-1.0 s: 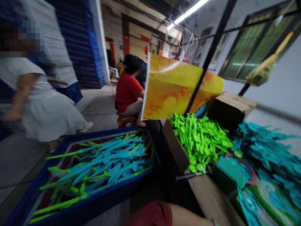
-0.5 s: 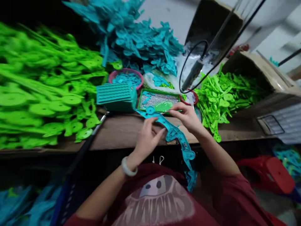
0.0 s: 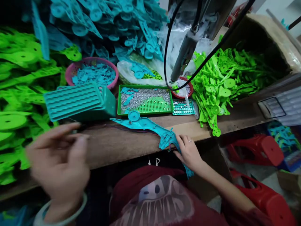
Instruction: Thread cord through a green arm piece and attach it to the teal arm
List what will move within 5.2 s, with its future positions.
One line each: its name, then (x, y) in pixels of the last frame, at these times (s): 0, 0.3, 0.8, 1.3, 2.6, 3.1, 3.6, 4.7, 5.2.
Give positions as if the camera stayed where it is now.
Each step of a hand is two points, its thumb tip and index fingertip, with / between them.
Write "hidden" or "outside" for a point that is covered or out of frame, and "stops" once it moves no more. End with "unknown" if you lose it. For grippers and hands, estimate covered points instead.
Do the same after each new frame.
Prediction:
teal curved plastic arm: (165, 133) (167, 132) (169, 120) (169, 123) (161, 127) stops
green plastic arm with round end: hidden hidden hidden hidden hidden hidden (102, 211) (148, 165) (145, 152)
thin red and blue cord: hidden (116, 137) (114, 139) (121, 147) hidden hidden hidden (150, 156) (146, 160)
right hand: (176, 148)/(175, 134) (186, 134)/(178, 124) (184, 128)/(180, 120) (183, 130)/(179, 122) (144, 149)/(147, 144) unknown

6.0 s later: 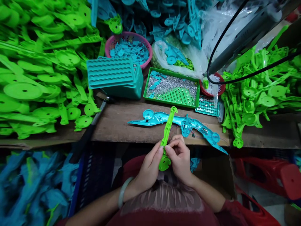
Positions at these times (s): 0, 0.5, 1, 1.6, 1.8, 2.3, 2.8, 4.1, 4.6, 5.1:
green plastic arm with round end: (166, 139) (166, 138) (155, 129) (156, 125) (158, 135) (165, 134) (168, 154) (176, 136) stops
thin red and blue cord: hidden hidden (162, 142) (171, 137) (170, 140) (172, 145) (177, 157) hidden hidden hidden
left hand: (163, 147)/(168, 140) (166, 142)/(169, 145) (156, 136)/(160, 134) (156, 136)/(155, 132) (159, 141)/(164, 139) (166, 140)/(170, 133) (172, 157)/(176, 138) (172, 140)/(179, 131) (170, 141)/(178, 131) (169, 146)/(177, 133)
right hand: (166, 146)/(169, 151) (168, 145)/(168, 147) (171, 146)/(170, 143) (181, 139)/(180, 131) (180, 140)/(178, 140) (174, 165)/(162, 163) (183, 148)/(181, 148) (180, 139)/(180, 143) (181, 138)/(178, 139) (180, 137)/(179, 142)

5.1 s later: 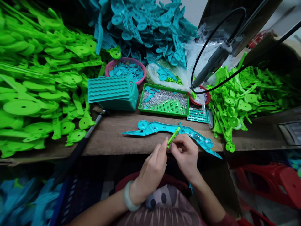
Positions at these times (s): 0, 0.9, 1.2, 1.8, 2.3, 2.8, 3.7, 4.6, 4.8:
green plastic arm with round end: (169, 143) (169, 142) (167, 141) (166, 142) (168, 143) (168, 144) (167, 145) (158, 148) (155, 149)
left hand: (164, 153)/(170, 138) (165, 149)/(170, 140) (164, 146)/(168, 142) (164, 146)/(168, 141) (165, 148)/(171, 141) (165, 146)/(169, 145) (164, 150)/(169, 149) (162, 138)/(159, 146) (159, 137)/(157, 145)
right hand: (174, 142)/(172, 146) (172, 143)/(172, 148) (169, 143)/(167, 142) (172, 143)/(169, 143) (173, 143)/(170, 141) (172, 144)/(169, 143) (170, 147)/(168, 147) (160, 138)/(162, 141) (157, 139)/(159, 140)

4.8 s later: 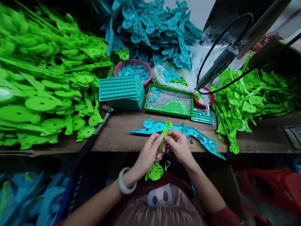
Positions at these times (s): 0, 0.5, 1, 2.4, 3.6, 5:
teal curved plastic arm: (182, 130) (182, 130) (184, 137) (186, 137) (190, 140) (190, 140)
green plastic arm with round end: (160, 146) (161, 143) (129, 161) (132, 130) (136, 130) (154, 125)
thin red and blue cord: hidden (164, 154) (150, 165) (145, 132) (141, 133) (158, 127)
left hand: (165, 135)/(162, 143) (164, 134)/(160, 142) (130, 150)/(135, 151) (128, 121)/(129, 124) (133, 124)/(134, 124) (156, 130)/(160, 125)
right hand: (163, 137)/(164, 138) (164, 136)/(165, 138) (184, 148)/(181, 140) (166, 139)/(163, 140) (144, 135)/(145, 138) (158, 128)/(161, 131)

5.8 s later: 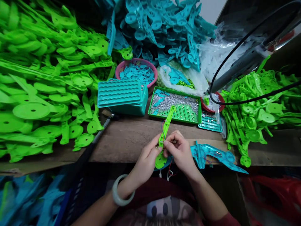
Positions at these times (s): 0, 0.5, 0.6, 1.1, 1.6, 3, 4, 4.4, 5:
green plastic arm with round end: (163, 138) (166, 139) (166, 139) (162, 136) (161, 136) (166, 150) (165, 150) (168, 144) (168, 139)
thin red and blue cord: (164, 143) (165, 141) (165, 141) (163, 140) (162, 140) (171, 181) (168, 179) hidden hidden
left hand: (161, 144)/(166, 134) (168, 141)/(173, 143) (168, 141)/(172, 144) (162, 142)/(166, 133) (163, 142)/(163, 131) (168, 151)/(174, 149) (172, 151)/(174, 151) (167, 147)/(174, 138) (166, 144)/(171, 130)
right hand: (164, 140)/(168, 146) (165, 141)/(168, 145) (165, 142)/(168, 146) (168, 142)/(164, 144) (166, 154)/(160, 152) (178, 141)/(175, 145) (176, 142)/(174, 148) (174, 143)/(176, 147) (174, 141)/(171, 142)

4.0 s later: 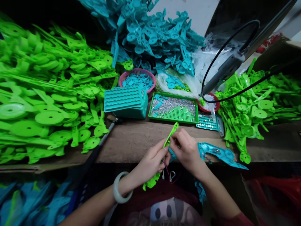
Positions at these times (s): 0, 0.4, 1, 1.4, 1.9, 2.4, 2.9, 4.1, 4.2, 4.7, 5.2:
teal curved plastic arm: (200, 149) (200, 149) (200, 149) (200, 149) (200, 149) (200, 149) (197, 146) (199, 142) stops
green plastic arm with round end: (165, 147) (167, 141) (167, 137) (171, 138) (165, 136) (162, 135) (156, 134) (150, 141) (149, 140) (154, 137) (154, 135)
thin red and blue cord: (168, 172) hidden hidden hidden (163, 152) (159, 149) (155, 146) (160, 145) (159, 144) (163, 141) (164, 143)
left hand: (171, 147)/(173, 148) (166, 144)/(173, 136) (165, 142)/(170, 129) (170, 142)/(175, 132) (170, 125)/(169, 135) (167, 123)/(167, 134) (161, 117)/(166, 121) (144, 130)/(145, 132) (143, 129)/(144, 131) (145, 130)/(143, 129) (155, 145)/(164, 141)
right hand: (173, 138)/(172, 144) (173, 140)/(174, 144) (171, 138)/(169, 139) (172, 136)/(177, 136) (169, 125)/(173, 127) (167, 125)/(170, 127) (172, 143)/(171, 140) (177, 145)/(175, 145) (178, 146)/(175, 144) (176, 152)/(173, 145) (175, 153)/(171, 146)

